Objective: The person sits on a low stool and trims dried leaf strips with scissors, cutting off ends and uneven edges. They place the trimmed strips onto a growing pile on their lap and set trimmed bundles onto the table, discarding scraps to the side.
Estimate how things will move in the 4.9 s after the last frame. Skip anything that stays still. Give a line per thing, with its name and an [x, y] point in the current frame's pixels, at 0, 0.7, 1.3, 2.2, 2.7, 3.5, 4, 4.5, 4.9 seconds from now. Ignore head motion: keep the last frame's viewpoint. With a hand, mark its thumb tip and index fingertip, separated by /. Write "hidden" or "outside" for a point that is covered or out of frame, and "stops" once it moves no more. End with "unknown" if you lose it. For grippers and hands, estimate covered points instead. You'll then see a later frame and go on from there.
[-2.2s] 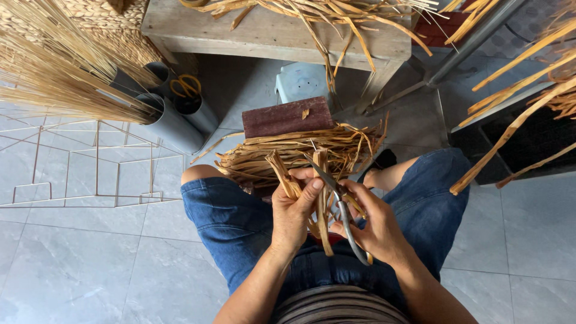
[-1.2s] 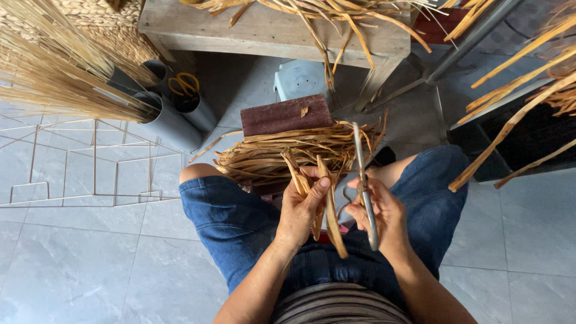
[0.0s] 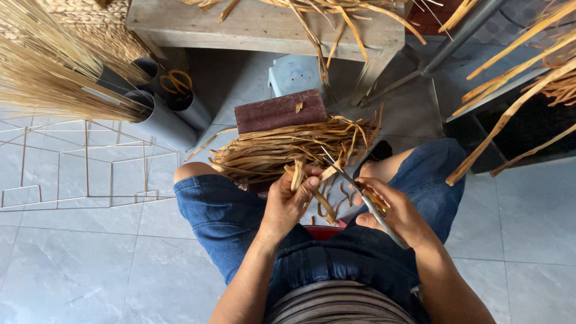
large metal scissors: [363, 191] [349, 164] [362, 152] [337, 188] [334, 190] [328, 181] [303, 239] [358, 204] [349, 210]
small bundle of dried leaf strips: [311, 187] [321, 182] [319, 194] [307, 195] [308, 195] [191, 229] [296, 215] [276, 199] [284, 222]
left hand: [314, 182]/[318, 175] [329, 185]/[322, 170] [331, 193]/[324, 178] [310, 180]/[310, 176] [312, 178]/[313, 177] [120, 224]/[131, 203] [307, 198]/[320, 194] [289, 180]/[297, 166] [304, 199]/[319, 198]
right hand: [357, 221]/[355, 183] [328, 188]/[341, 156] [341, 177]/[348, 149] [325, 218]/[341, 175] [322, 215]/[336, 179] [330, 196]/[332, 173] [311, 232]/[307, 219] [344, 229]/[344, 195] [346, 235]/[332, 192]

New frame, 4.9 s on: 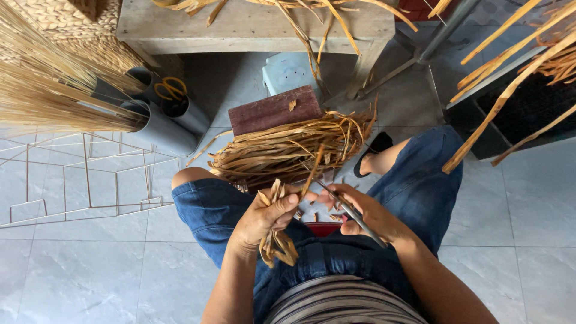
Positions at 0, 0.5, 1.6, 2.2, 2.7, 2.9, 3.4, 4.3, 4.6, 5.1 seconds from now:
large metal scissors: [344, 205] [361, 184] [444, 148] [313, 151] [262, 157] [264, 152] [286, 140] [324, 169] [329, 165] [329, 154]
small bundle of dried leaf strips: [277, 221] [279, 214] outside hidden hidden hidden hidden hidden hidden hidden
bundle of long dried leaf strips: hidden hidden hidden hidden hidden hidden [267, 155] [264, 144] [278, 155] [285, 165]
left hand: [295, 197]/[312, 194] [308, 195]/[314, 191] outside [233, 161]/[237, 159] [262, 175]/[261, 167] [263, 176]/[267, 171] [252, 160]/[269, 162] [247, 126]/[257, 125] [268, 140]/[279, 141] [279, 159]/[291, 165]
right hand: [341, 230]/[326, 187] [358, 196]/[349, 189] [442, 158]/[429, 147] [309, 171]/[311, 142] [274, 172]/[264, 150] [275, 161]/[268, 145] [288, 154]/[292, 135] [322, 179]/[323, 157] [326, 180]/[327, 162] [325, 168]/[331, 151]

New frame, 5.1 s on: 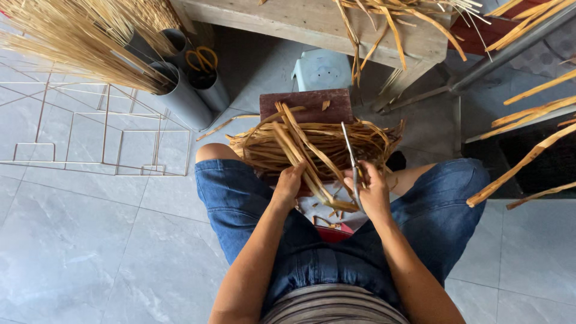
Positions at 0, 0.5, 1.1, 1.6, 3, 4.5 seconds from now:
large metal scissors: [354, 166] [356, 165] [324, 224] [355, 196] [366, 194] [351, 197]
bundle of long dried leaf strips: [306, 167] [302, 167] [293, 166] [315, 183] [272, 189] [330, 203]
left hand: [302, 160]/[311, 168] [294, 161]/[276, 156] [288, 150]/[294, 142] [306, 178]/[320, 166] [255, 146]/[254, 136] [338, 196]/[345, 185]
right hand: [347, 179]/[356, 163] [345, 176]/[354, 159] [327, 234]/[327, 214] [344, 225]/[361, 185] [353, 208]/[353, 190] [334, 219]/[356, 182]

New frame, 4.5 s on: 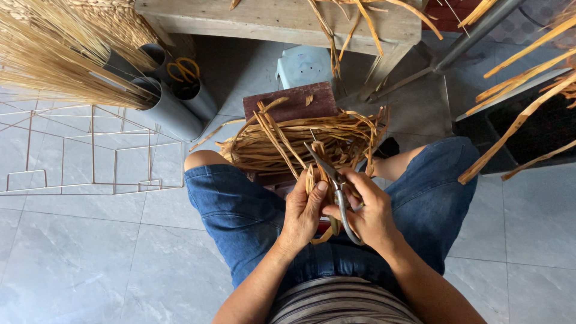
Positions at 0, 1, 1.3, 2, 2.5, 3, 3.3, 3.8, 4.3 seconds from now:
large metal scissors: [337, 184] [361, 179] [353, 181] [341, 183] [342, 183] [348, 189] [357, 187] [358, 183] [360, 180]
bundle of long dried leaf strips: [317, 193] [282, 186] [278, 176] [297, 186] [317, 191] [325, 192] [325, 193] [278, 169] [290, 173]
left hand: [323, 185]/[329, 174] [273, 150]/[271, 149] [276, 142]/[268, 143] [308, 168]/[299, 156] [334, 186]/[325, 176] [342, 190]/[333, 179] [339, 187]/[332, 178] [280, 130]/[269, 133] [300, 147]/[300, 143]
right hand: [323, 209]/[340, 170] [345, 196]/[352, 173] [338, 199]/[344, 177] [326, 204]/[339, 167] [323, 208]/[345, 166] [333, 203]/[347, 172] [341, 200]/[351, 177] [341, 195]/[348, 175] [344, 194]/[349, 175]

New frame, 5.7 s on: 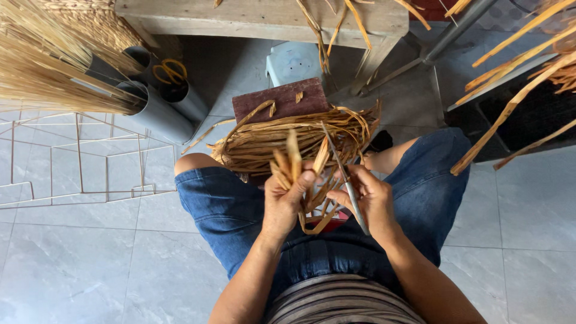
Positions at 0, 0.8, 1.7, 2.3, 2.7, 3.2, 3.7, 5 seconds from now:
large metal scissors: [347, 182] [364, 180] [355, 188] [345, 193] [373, 194] [352, 200] [362, 202] [358, 204]
bundle of long dried leaf strips: [306, 187] [263, 219] [305, 219] [297, 211] [291, 213] [288, 217] [288, 217] [277, 224]
left hand: [310, 176]/[313, 166] [181, 243]/[210, 215] [184, 181]/[156, 175] [307, 167]/[320, 167] [304, 169]/[320, 161] [304, 178]/[316, 179] [300, 175]/[320, 167] [302, 177]/[304, 204]
right hand: [329, 194]/[338, 172] [363, 182]/[351, 177] [328, 197]/[341, 177] [331, 210]/[339, 178] [356, 217]/[367, 180] [345, 228]/[351, 184] [352, 226]/[354, 191] [349, 228]/[354, 190]

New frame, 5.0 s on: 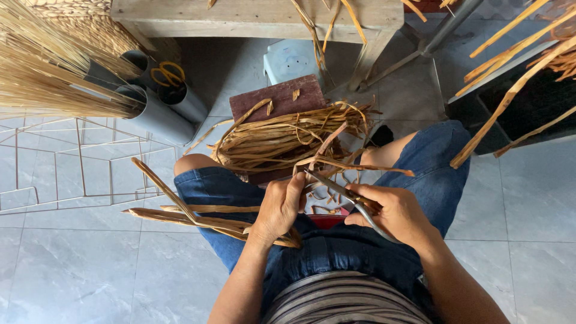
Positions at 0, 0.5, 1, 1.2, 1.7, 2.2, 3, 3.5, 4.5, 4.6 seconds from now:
large metal scissors: [355, 198] [363, 201] [365, 199] [363, 203] [359, 197] [386, 192] [368, 196] [364, 215] [443, 149] [451, 146]
bundle of long dried leaf strips: [275, 221] [267, 221] [258, 224] [260, 225] [267, 223] [266, 224] [270, 222] [306, 216] [340, 164] [347, 160]
left hand: [297, 173]/[301, 200] [292, 171]/[314, 173] [298, 181]/[306, 182] [305, 189]/[318, 176] [316, 201]/[327, 198] [303, 187]/[322, 188] [300, 181]/[319, 174] [374, 196]/[372, 181] [256, 159]/[261, 154] [259, 158]/[268, 155]
right hand: [347, 222]/[350, 185] [354, 228]/[350, 200] [370, 218]/[349, 205] [374, 221]/[350, 212] [368, 211]/[345, 205] [377, 207]/[368, 194] [366, 210]/[352, 196] [336, 220]/[340, 194] [422, 160]/[430, 135] [430, 154]/[441, 129]

